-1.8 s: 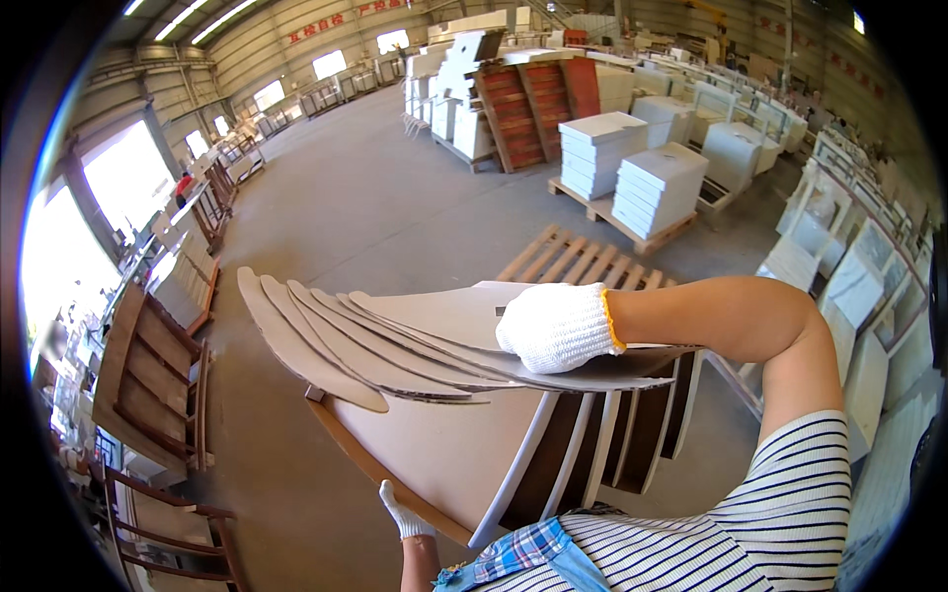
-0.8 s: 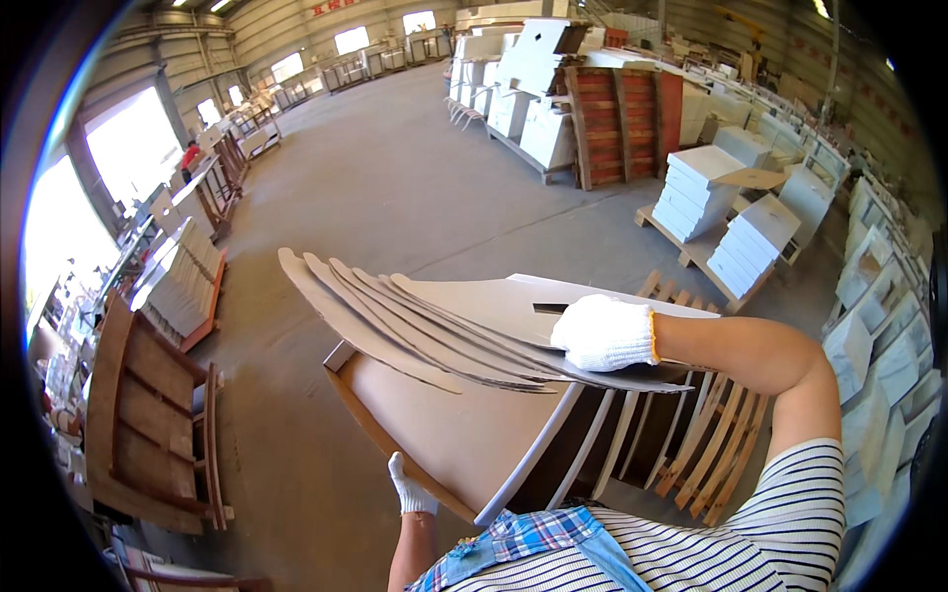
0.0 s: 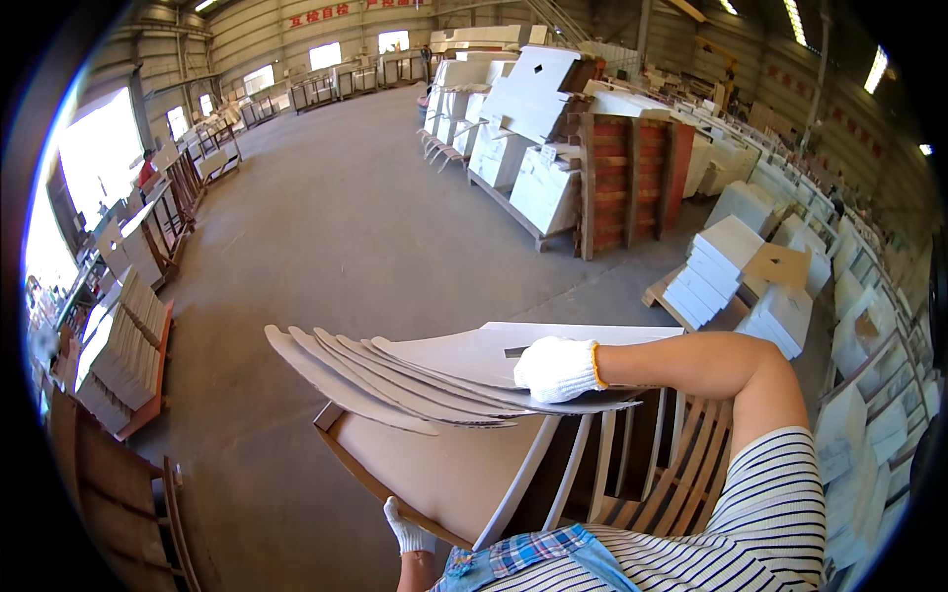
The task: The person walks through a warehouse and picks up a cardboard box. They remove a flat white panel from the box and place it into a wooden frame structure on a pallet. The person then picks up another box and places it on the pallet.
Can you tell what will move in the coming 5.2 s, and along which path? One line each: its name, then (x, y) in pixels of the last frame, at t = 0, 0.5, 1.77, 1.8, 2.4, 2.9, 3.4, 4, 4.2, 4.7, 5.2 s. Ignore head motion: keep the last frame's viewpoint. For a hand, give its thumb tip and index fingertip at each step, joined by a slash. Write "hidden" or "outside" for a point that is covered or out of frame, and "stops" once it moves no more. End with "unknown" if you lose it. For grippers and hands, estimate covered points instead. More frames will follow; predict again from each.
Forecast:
open empty cardboard box: (430, 451) (402, 324) (485, 203) (490, 202) (523, 196) (561, 190) (663, 208) (755, 283) (770, 311) (783, 389) (771, 390)
stack of nested open cardboard boxes: (592, 444) (546, 360) (562, 276) (565, 276) (555, 242) stops
left hand: (392, 500)/(408, 483) (366, 381)/(381, 375) (469, 227)/(475, 231) (474, 228)/(479, 231) (508, 210)/(511, 214) (541, 208)/(545, 217) (623, 211)/(628, 220) (716, 281)/(718, 293) (726, 312)/(725, 321) (753, 367)/(741, 378) (769, 361)/(767, 362)
right hand: (540, 389)/(541, 385) (488, 263)/(491, 265) (549, 183)/(550, 189) (553, 179)/(554, 185) (592, 148)/(595, 146) (644, 140)/(646, 135) (678, 160)/(683, 153) (719, 258)/(732, 255) (710, 312)/(725, 317) (731, 369)/(730, 376) (747, 369)/(742, 379)

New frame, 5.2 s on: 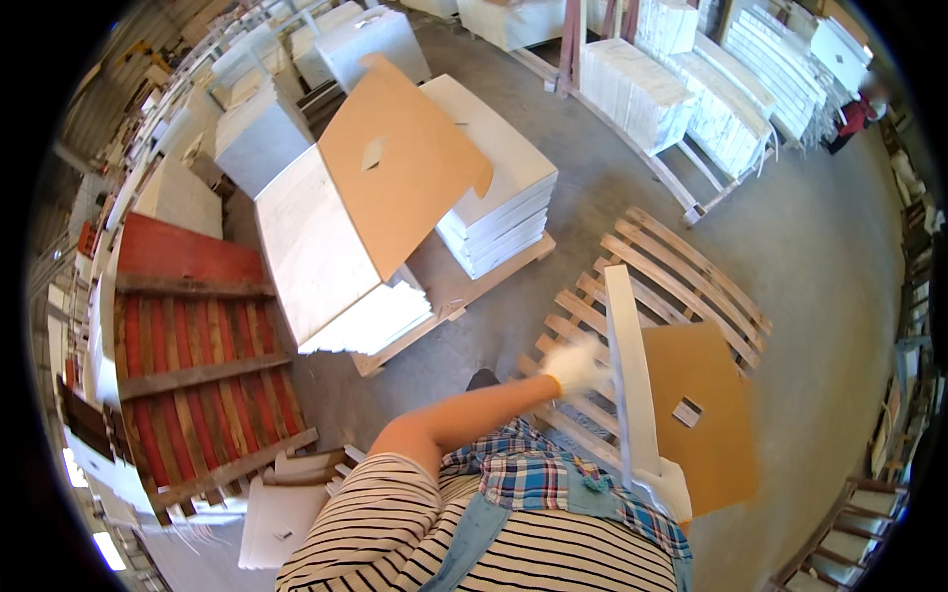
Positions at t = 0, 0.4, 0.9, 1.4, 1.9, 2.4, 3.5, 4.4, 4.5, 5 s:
open empty cardboard box: (667, 400) (596, 331) (577, 270) (567, 286) (635, 302) (697, 253) (710, 268) (699, 266) stops
left hand: (610, 375)/(594, 349) (481, 200)/(482, 187) (295, 275)/(292, 266) (402, 394)/(401, 392) (444, 307)/(441, 309) (511, 304)/(503, 305) (594, 318)/(583, 324) (610, 324)/(600, 331) (602, 327)/(592, 332) (544, 263)/(537, 272)
right hand: (635, 475)/(634, 466) (608, 423)/(608, 418) (602, 353)/(601, 345) (593, 366)/(595, 357) (623, 394)/(634, 386) (707, 356)/(705, 355) (725, 340)/(724, 337) (655, 316)/(648, 320) (663, 329)/(660, 334) (665, 322)/(661, 323)

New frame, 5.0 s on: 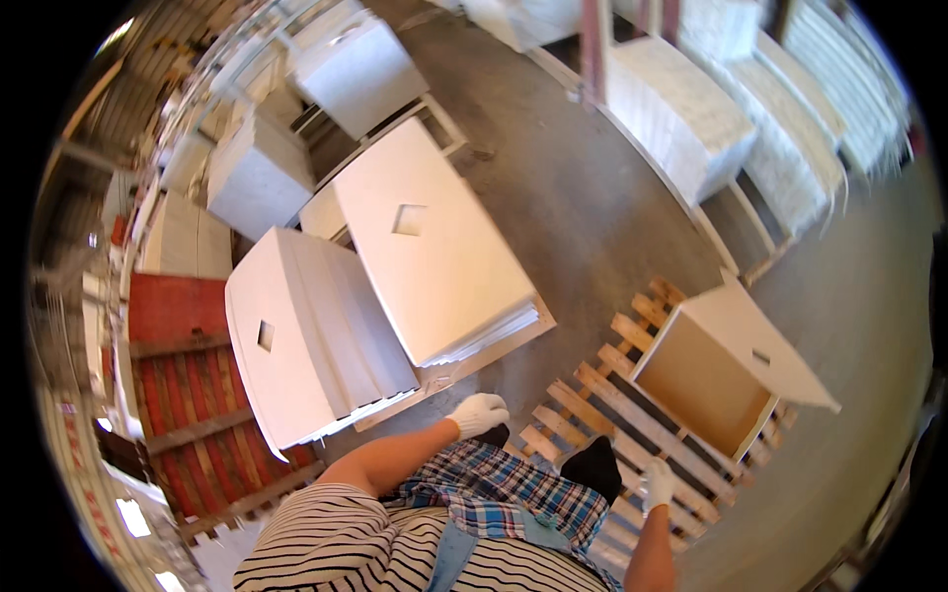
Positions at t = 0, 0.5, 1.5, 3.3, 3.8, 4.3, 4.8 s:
white tile box with diamond cutout: (427, 237) (427, 237) (427, 237) (438, 234) (370, 226) (391, 221) (391, 221)
left hand: (507, 414)/(503, 416) (422, 326)/(419, 324) (403, 319)/(424, 326) (362, 259)/(367, 254) (354, 149)/(386, 134) (446, 344)/(456, 346) (412, 350)/(420, 357)
right hand: (652, 464)/(649, 461) (454, 297)/(462, 291) (456, 362)/(465, 356) (447, 382)/(457, 372) (422, 354)/(434, 342) (624, 256)/(644, 240) (532, 243)/(540, 230)

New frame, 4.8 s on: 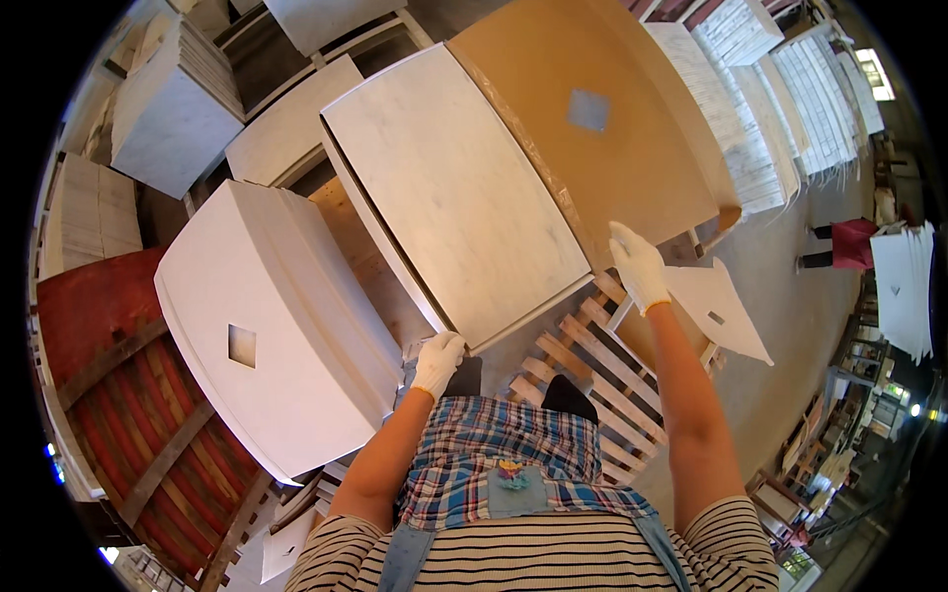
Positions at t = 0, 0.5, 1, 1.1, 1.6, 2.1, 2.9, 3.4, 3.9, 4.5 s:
white marble tile: (459, 195) (459, 195) (459, 195) (459, 195) (451, 200) (449, 197) (450, 206) (451, 211) (429, 239) (441, 266)
left hand: (460, 341)/(465, 346) (458, 337)/(455, 330) (463, 331)/(464, 331) (464, 330)/(464, 329) (455, 330)/(450, 325) (459, 327)/(460, 328) (458, 337)/(461, 331) (433, 333)/(437, 337) (408, 364)/(409, 375) (457, 400)/(455, 407)
right hand: (617, 241)/(617, 225) (591, 279)/(587, 266) (580, 269)/(581, 246) (582, 265)/(581, 245) (579, 265)/(578, 252) (566, 254)/(579, 254) (575, 267)/(582, 261) (574, 279)/(577, 276) (530, 348)/(541, 333) (488, 415)/(493, 380)

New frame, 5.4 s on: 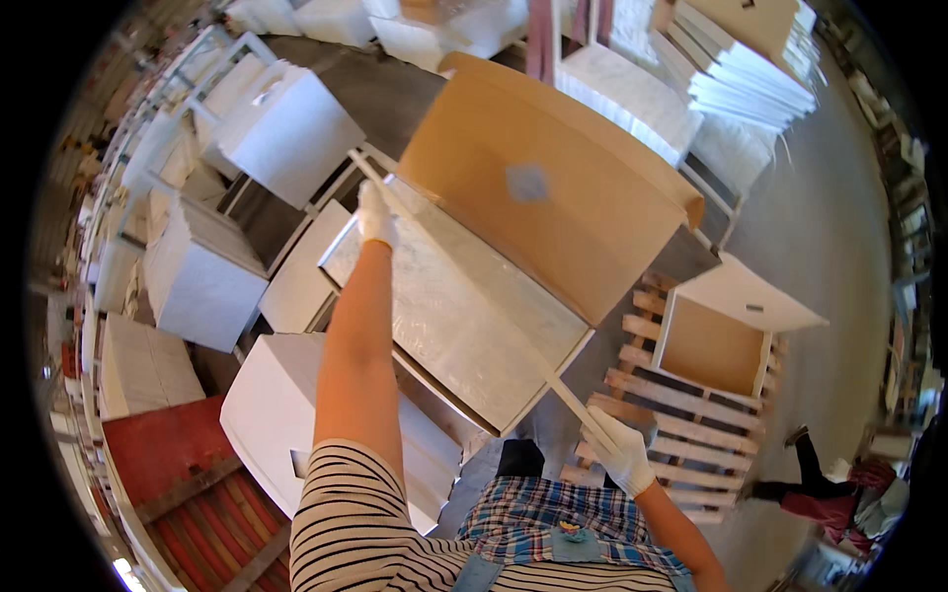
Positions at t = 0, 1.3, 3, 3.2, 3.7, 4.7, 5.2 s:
white marble tile: (481, 303) (624, 361) (665, 458) (658, 457) (659, 460) (720, 436) (690, 420)
left hand: (375, 179)/(385, 181) (415, 188)/(428, 199) (588, 317)/(577, 315) (572, 314)/(558, 308) (597, 321)/(584, 322) (673, 308)/(658, 316) (687, 283)/(665, 276)
right hand: (590, 435)/(592, 412) (702, 474)/(702, 462) (715, 540)/(702, 546) (715, 538)/(702, 545) (710, 542)/(698, 546) (759, 520)/(747, 528) (702, 532)/(684, 539)

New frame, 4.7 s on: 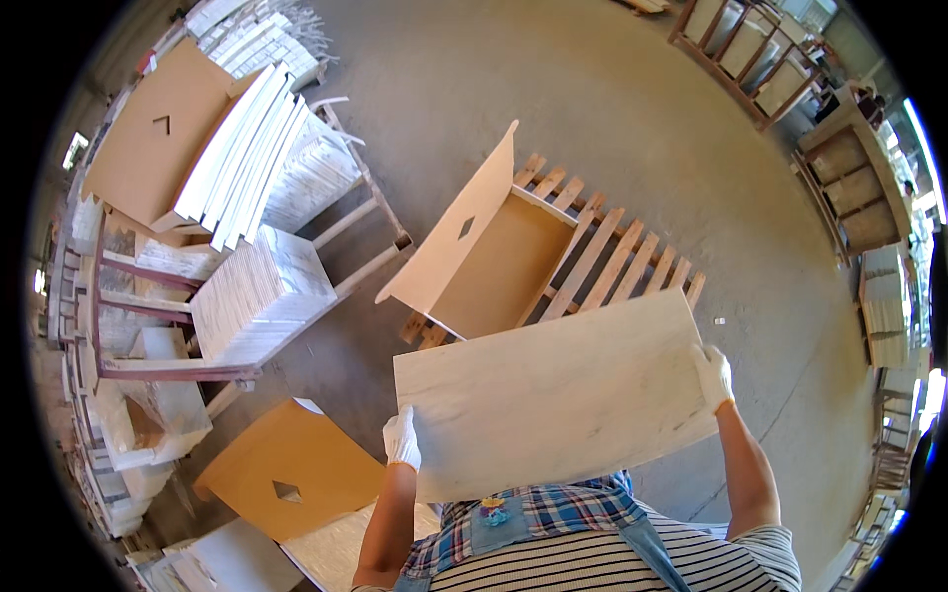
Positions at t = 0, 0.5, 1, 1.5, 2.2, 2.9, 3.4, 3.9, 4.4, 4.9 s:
white marble tile: (555, 400) (524, 426) (523, 438) (519, 436) (521, 439) (522, 445) (525, 446) (526, 441) (522, 444) (526, 434)
left hand: (408, 408)/(415, 418) (391, 378)/(384, 388) (405, 370)/(385, 378) (400, 377)/(380, 386) (397, 384)/(380, 395) (398, 392)/(382, 403) (401, 396)/(385, 409) (399, 402)/(386, 414) (398, 410)/(388, 423) (405, 393)/(394, 406)
right hand: (695, 351)/(698, 358) (662, 428)/(664, 437) (644, 453)/(647, 465) (645, 444)/(648, 456) (644, 443)/(649, 454) (646, 443)/(651, 453) (650, 440)/(656, 451) (650, 430)/(659, 441) (648, 426)/(660, 436) (661, 424)/(671, 435)

